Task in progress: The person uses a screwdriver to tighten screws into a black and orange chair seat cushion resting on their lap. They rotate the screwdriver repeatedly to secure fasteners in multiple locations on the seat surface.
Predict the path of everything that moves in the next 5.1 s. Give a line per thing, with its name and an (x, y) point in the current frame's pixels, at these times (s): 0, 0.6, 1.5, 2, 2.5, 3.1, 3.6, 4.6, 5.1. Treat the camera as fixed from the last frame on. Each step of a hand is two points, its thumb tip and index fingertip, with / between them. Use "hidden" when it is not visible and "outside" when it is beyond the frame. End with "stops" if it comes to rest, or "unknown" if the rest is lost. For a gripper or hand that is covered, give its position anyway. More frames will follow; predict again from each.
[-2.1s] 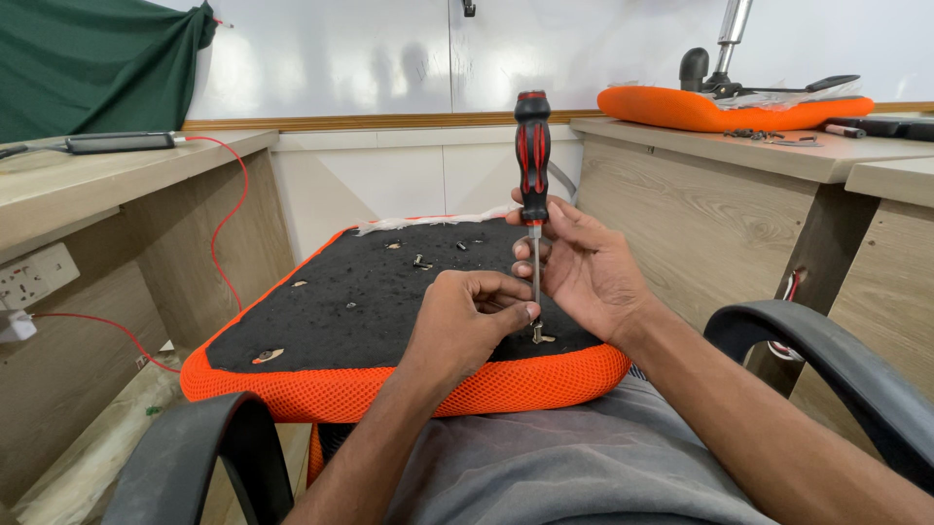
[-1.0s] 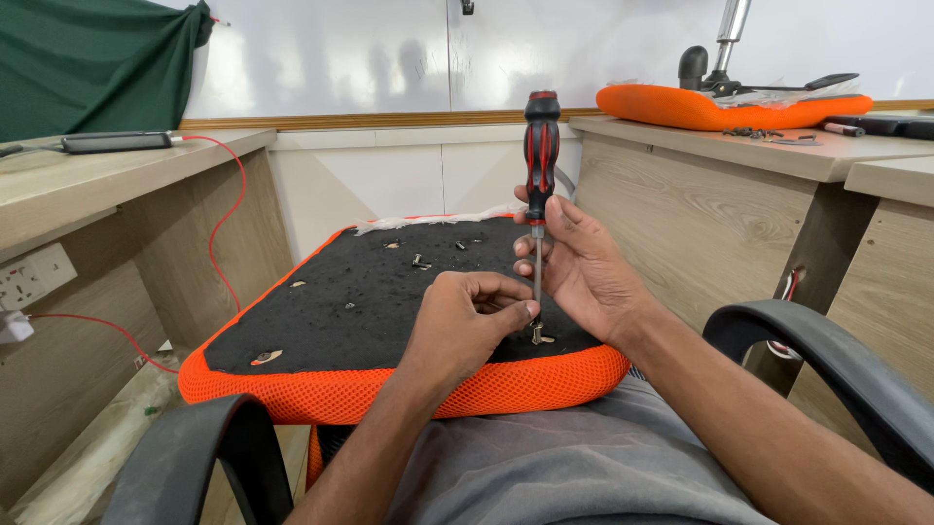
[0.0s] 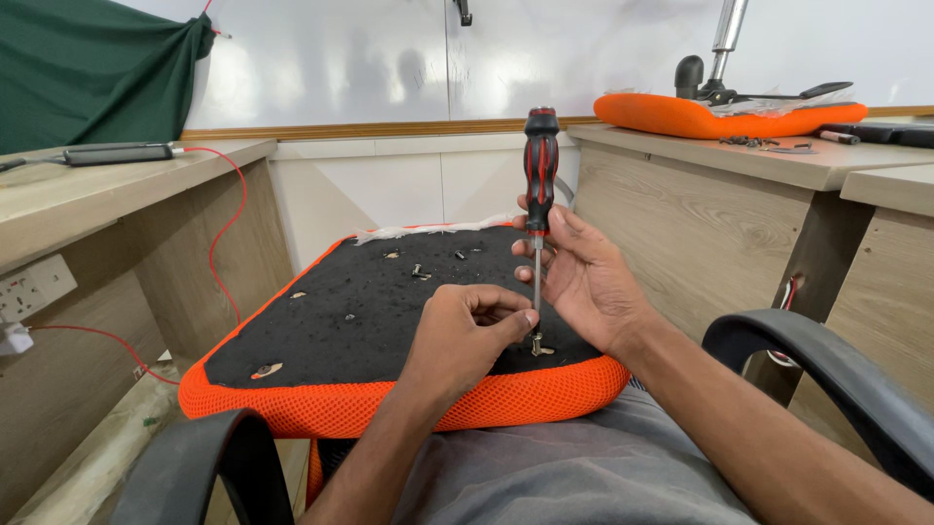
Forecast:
right hand: (556, 212)/(524, 204) (555, 213)/(524, 210) (556, 216)/(518, 206) (564, 209)/(528, 196) (548, 201)/(515, 201) (538, 208)/(505, 200) (547, 205)/(507, 201) (547, 206)/(507, 198) (559, 196)/(511, 196)

